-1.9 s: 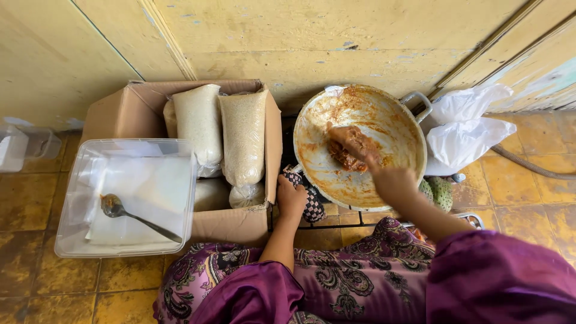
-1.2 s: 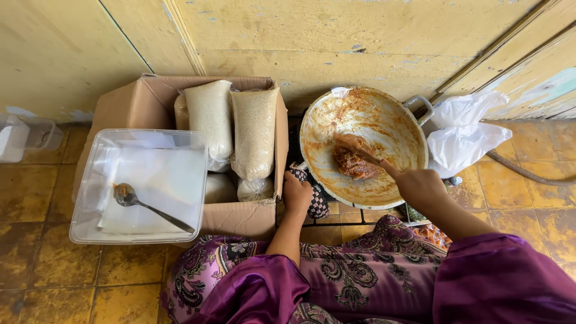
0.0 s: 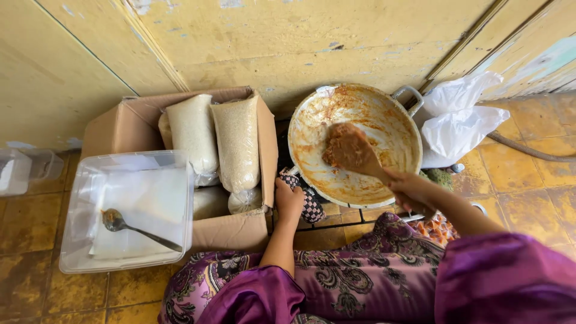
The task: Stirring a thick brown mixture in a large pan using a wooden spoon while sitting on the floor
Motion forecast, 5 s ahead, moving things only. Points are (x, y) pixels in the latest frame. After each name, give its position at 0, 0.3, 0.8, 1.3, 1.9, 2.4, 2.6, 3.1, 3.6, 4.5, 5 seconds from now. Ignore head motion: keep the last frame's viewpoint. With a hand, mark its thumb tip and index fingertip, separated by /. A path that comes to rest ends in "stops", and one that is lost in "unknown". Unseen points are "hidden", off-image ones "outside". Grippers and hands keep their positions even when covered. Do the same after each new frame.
wooden spoon: (373, 167) (374, 168) (378, 154) (379, 140) (377, 165) (365, 153) (370, 155) (391, 178) (374, 149) (397, 155) (381, 143)
right hand: (392, 187)/(384, 170) (402, 188)/(389, 169) (402, 163)/(390, 157) (396, 146)/(403, 152) (410, 186)/(393, 167) (380, 158)/(378, 158) (387, 161)/(386, 164) (418, 199)/(408, 186) (389, 150)/(385, 152) (439, 175)/(414, 157) (402, 143)/(403, 153)

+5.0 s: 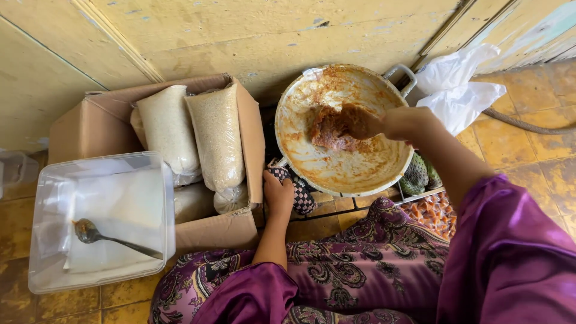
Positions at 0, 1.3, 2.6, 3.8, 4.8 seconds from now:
wooden spoon: (369, 125) (383, 143) (339, 165) (392, 154) (374, 141)
right hand: (390, 125)/(392, 135) (407, 156)/(404, 147) (350, 190)/(350, 184) (397, 187)/(401, 170) (399, 146)/(397, 151)

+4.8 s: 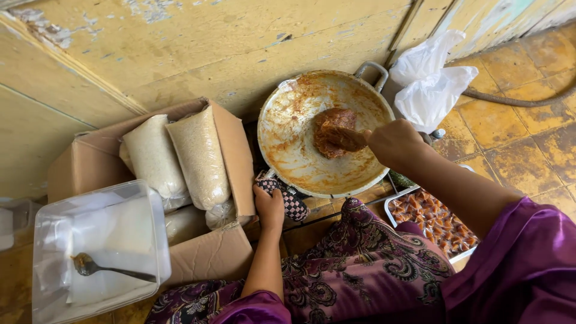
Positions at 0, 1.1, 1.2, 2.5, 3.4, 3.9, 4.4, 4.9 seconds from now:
wooden spoon: (356, 140) (357, 151) (355, 150) (330, 139) (358, 153) (329, 117) (355, 157) (355, 131)
right hand: (379, 141)/(379, 146) (383, 166)/(369, 151) (385, 163)/(367, 147) (351, 144)/(351, 151) (394, 183)/(373, 155) (342, 134)/(345, 132) (371, 183)/(366, 161) (369, 143)/(369, 140)

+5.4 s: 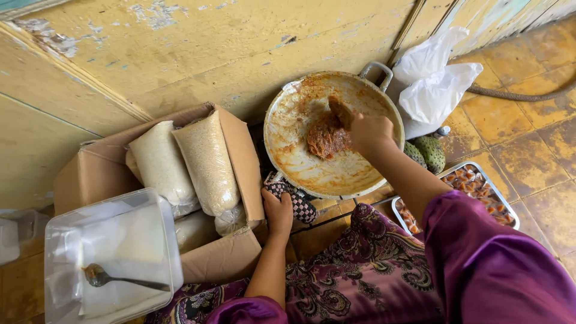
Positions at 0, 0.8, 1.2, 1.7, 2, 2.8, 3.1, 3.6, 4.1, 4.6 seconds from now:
wooden spoon: (347, 116) (351, 138) (336, 116) (353, 142) (348, 148) (349, 147) (355, 148) (322, 129) (333, 155) (341, 138)
right hand: (360, 131)/(364, 124) (369, 154)/(366, 143) (347, 125)/(352, 124) (381, 172)/(371, 151) (373, 167)/(370, 166) (360, 167)/(359, 150) (387, 161)/(371, 146) (339, 139)/(340, 134) (358, 176)/(347, 159) (363, 150)/(357, 139)

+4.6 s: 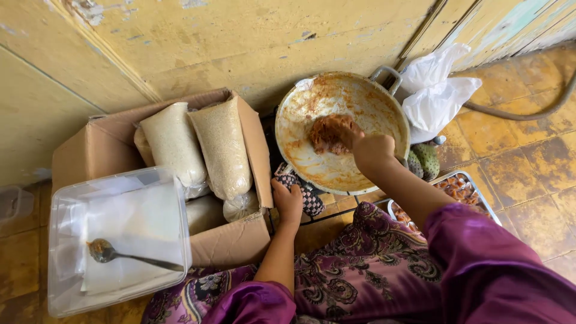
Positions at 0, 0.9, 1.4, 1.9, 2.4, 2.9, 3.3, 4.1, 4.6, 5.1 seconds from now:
wooden spoon: (349, 137) (357, 149) (354, 129) (374, 134) (404, 142) (388, 157) (352, 177) (366, 142) (398, 105) (379, 114)
right hand: (370, 150)/(364, 139) (381, 171)/(373, 156) (374, 135)/(376, 138) (382, 150)/(386, 143) (427, 149)/(428, 146) (407, 179)/(411, 170) (360, 200)/(365, 186) (377, 163)/(370, 161) (410, 124)/(418, 112) (404, 124)/(406, 122)

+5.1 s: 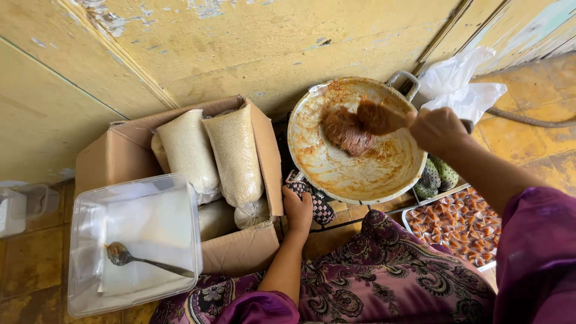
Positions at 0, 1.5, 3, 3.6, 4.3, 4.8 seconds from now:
wooden spoon: (396, 120) (379, 151) (371, 161) (361, 145) (380, 167) (400, 148)
right hand: (423, 131)/(424, 129) (396, 167)/(396, 155) (389, 182)/(387, 168) (379, 142)/(378, 147) (406, 186)/(389, 169) (447, 165)/(410, 144)

